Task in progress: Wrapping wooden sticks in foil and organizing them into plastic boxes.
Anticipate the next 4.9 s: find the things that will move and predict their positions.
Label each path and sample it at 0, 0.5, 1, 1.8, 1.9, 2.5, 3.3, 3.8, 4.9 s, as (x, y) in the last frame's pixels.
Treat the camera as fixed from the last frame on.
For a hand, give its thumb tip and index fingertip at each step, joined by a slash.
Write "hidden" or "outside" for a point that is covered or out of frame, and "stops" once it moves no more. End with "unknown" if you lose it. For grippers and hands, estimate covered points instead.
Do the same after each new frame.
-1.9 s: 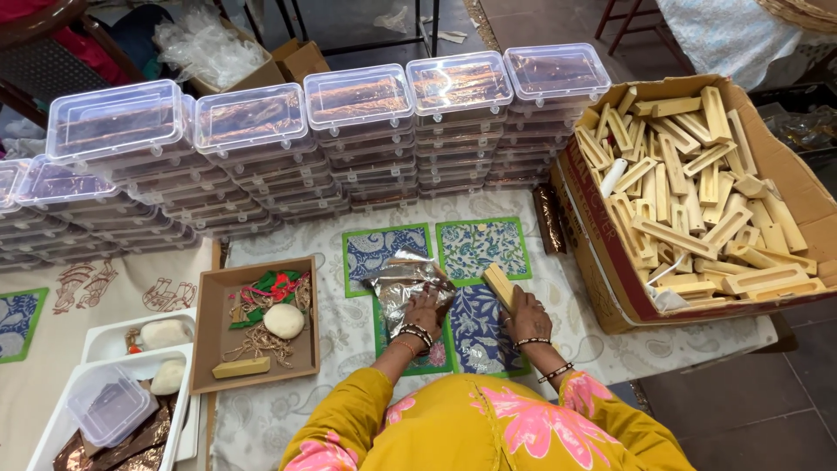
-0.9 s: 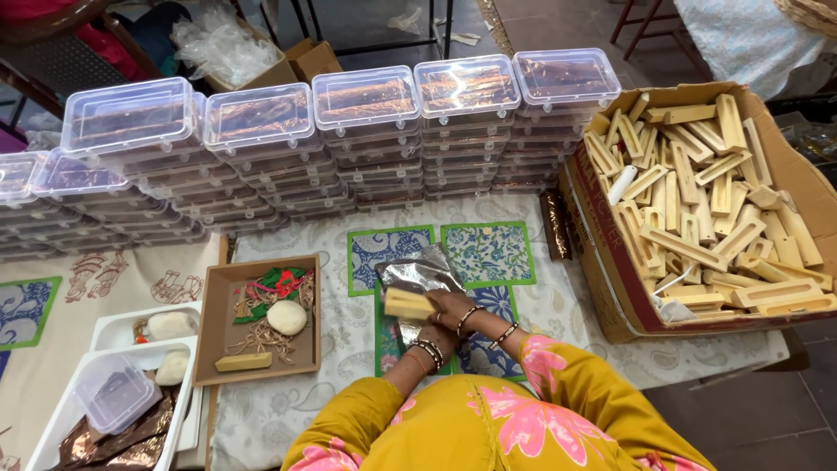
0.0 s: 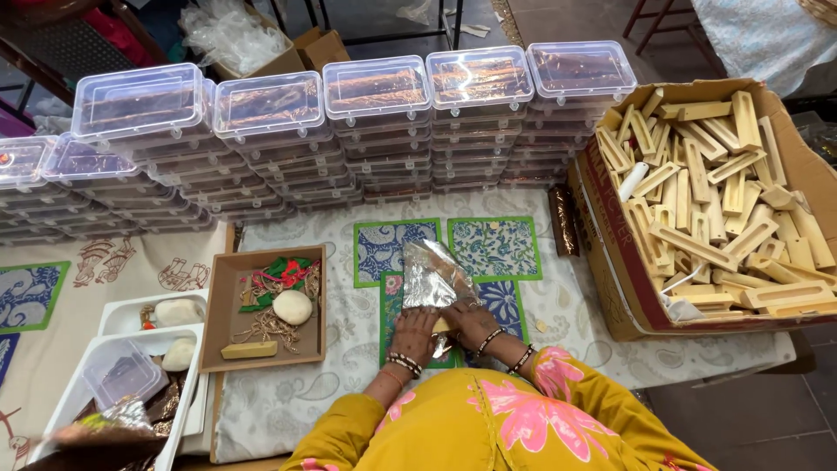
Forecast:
copper and silver foil sheet: (434, 285) (441, 289) (437, 290) (424, 287) (416, 290) (413, 300) (416, 299) (417, 298) (426, 289)
left hand: (434, 339)/(435, 312) (421, 304)/(404, 283) (416, 301)/(406, 300) (440, 354)/(436, 328) (435, 362)/(437, 330) (434, 344)/(432, 321) (427, 337)/(433, 322) (423, 342)/(432, 322) (429, 333)/(431, 318)
right hand: (450, 336)/(442, 310) (453, 336)/(446, 311) (457, 338)/(448, 314) (455, 340)/(446, 312) (455, 347)/(443, 323) (464, 348)/(460, 331) (465, 349)/(463, 327) (469, 342)/(467, 327) (475, 337)/(468, 324)

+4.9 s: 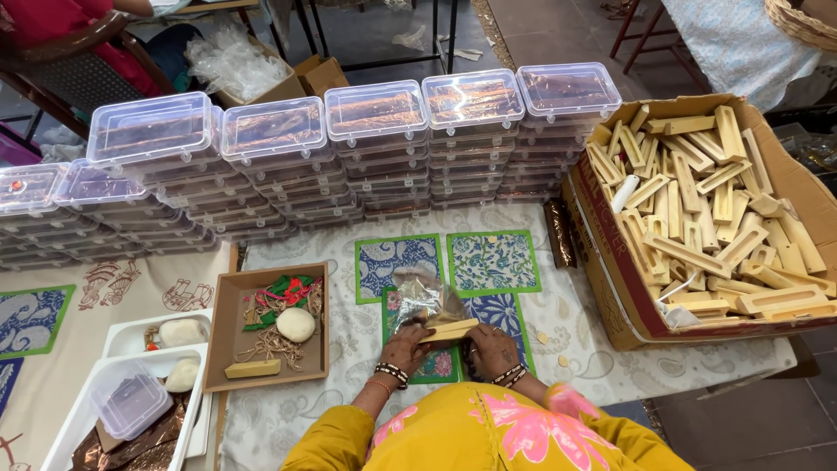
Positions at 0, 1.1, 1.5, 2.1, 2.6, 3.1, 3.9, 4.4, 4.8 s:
copper and silver foil sheet: (426, 302) (422, 301) (422, 301) (421, 307) (422, 312) (429, 309) (420, 313) (423, 321) (420, 315)
grooved wooden stick: (449, 331) (437, 329) (444, 326) (441, 325) (445, 319) (443, 323) (438, 329) (432, 344) (430, 350)
left hand: (430, 347)/(432, 331) (427, 342)/(430, 327) (427, 338)/(430, 324) (425, 337)/(429, 323) (425, 330)/(422, 320) (420, 323)/(415, 321) (419, 329)/(416, 328) (425, 352)/(419, 339) (422, 363)/(425, 337)
right hand: (476, 350)/(469, 336) (453, 351)/(452, 327) (472, 334)/(470, 326) (465, 342)/(461, 324) (474, 322)/(472, 315) (474, 318)/(471, 314) (452, 342)/(453, 321) (456, 345)/(449, 329) (440, 362)/(433, 339)

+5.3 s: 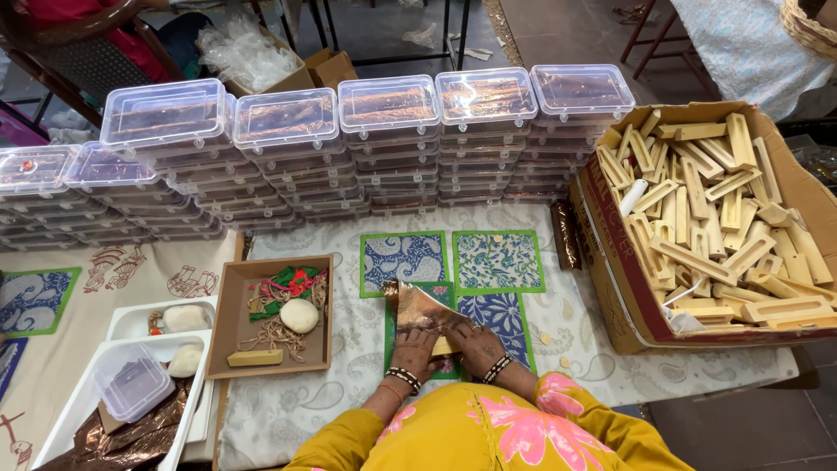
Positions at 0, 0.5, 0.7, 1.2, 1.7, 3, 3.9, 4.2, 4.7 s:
left hand: (436, 364)/(436, 334) (434, 366)/(437, 342) (432, 366)/(433, 342) (435, 362)/(430, 339) (429, 365)/(431, 343) (417, 366)/(420, 340) (424, 348)/(425, 337) (425, 346)/(430, 332) (422, 332)/(428, 321)
right hand: (460, 355)/(447, 330) (467, 331)/(472, 321) (461, 332)/(466, 334) (466, 325)/(458, 340) (472, 356)/(468, 337) (457, 352)/(447, 337) (457, 330)/(460, 329) (459, 329)/(457, 316) (462, 330)/(453, 316)

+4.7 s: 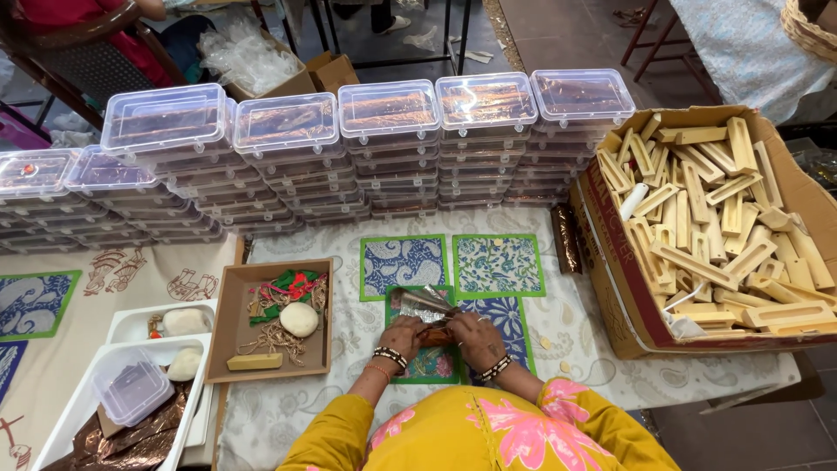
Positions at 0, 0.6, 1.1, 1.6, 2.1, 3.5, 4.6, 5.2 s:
copper and silver foil sheet: (425, 314) (426, 303) (430, 312) (430, 314) (430, 320) (448, 228) (433, 250) (408, 283)
left hand: (421, 336)/(428, 326) (418, 331)/(419, 325) (419, 341)/(422, 328) (419, 337)/(424, 326) (418, 346)/(425, 329) (440, 263)/(411, 229) (419, 287)/(414, 273) (419, 297)/(424, 283)
right hand: (462, 335)/(452, 320) (456, 339)/(445, 320) (464, 343)/(448, 327) (460, 335)/(450, 323) (459, 342)/(451, 326) (478, 253)/(470, 241) (486, 261)/(465, 270) (440, 308)/(445, 273)

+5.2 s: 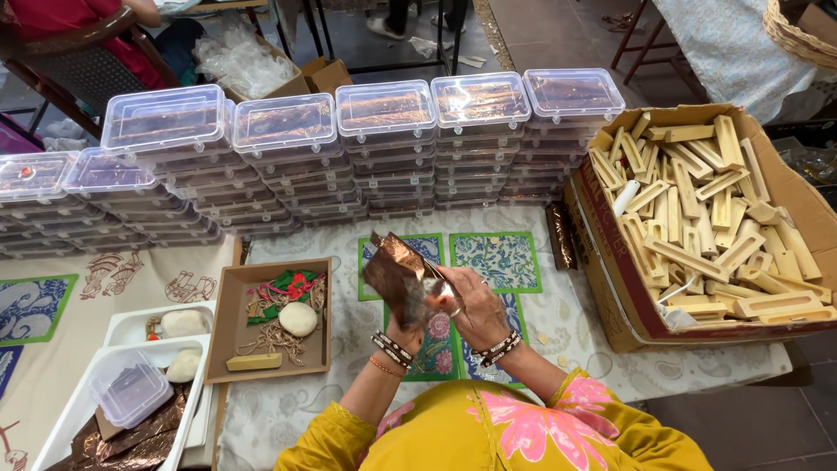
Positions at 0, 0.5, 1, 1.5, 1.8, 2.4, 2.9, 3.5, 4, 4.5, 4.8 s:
copper and silver foil sheet: (405, 277) (437, 249) (458, 243) (450, 241) (449, 245) (433, 301) (428, 305) (421, 305) (427, 299) stops
grooved wooden stick: hidden (420, 285) (436, 274) (432, 268) (427, 277) (426, 324) (424, 326) (420, 322) (434, 338) (428, 336) (426, 337)
left hand: (417, 292)/(421, 278) (417, 269)/(426, 261) (438, 257)/(448, 254) (438, 261)/(447, 257) (431, 272)/(436, 272) (437, 316)/(423, 326) (434, 318)/(431, 332) (427, 331)/(424, 328) (419, 326)/(422, 306) (427, 333)/(421, 311) (423, 343)/(420, 318)
right hand: (437, 300)/(442, 265) (482, 257)/(475, 257) (506, 267)/(496, 249) (491, 257)/(488, 259) (493, 250)/(494, 243) (470, 301)/(471, 295) (470, 308)/(472, 303) (444, 335)/(441, 322) (450, 324)/(448, 315) (443, 340)/(438, 322) (444, 341)/(440, 327)

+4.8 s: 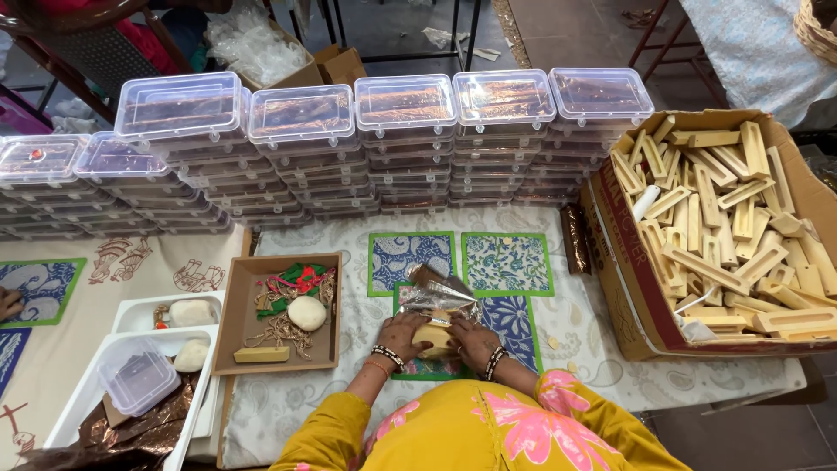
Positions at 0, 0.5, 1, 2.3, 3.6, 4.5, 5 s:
copper and silver foil sheet: (435, 302) (436, 302) (435, 303) (429, 324) (430, 311) stops
left hand: (430, 343)/(427, 318) (427, 335)/(426, 320) (432, 359)/(426, 332) (438, 360)/(438, 352) (417, 360)/(427, 339) stops
right hand: (452, 343)/(447, 328) (453, 346)/(451, 321) (460, 345)/(450, 319) (465, 364)/(452, 346) (463, 365)/(459, 354) (456, 378)/(461, 358) (477, 362)/(470, 351)

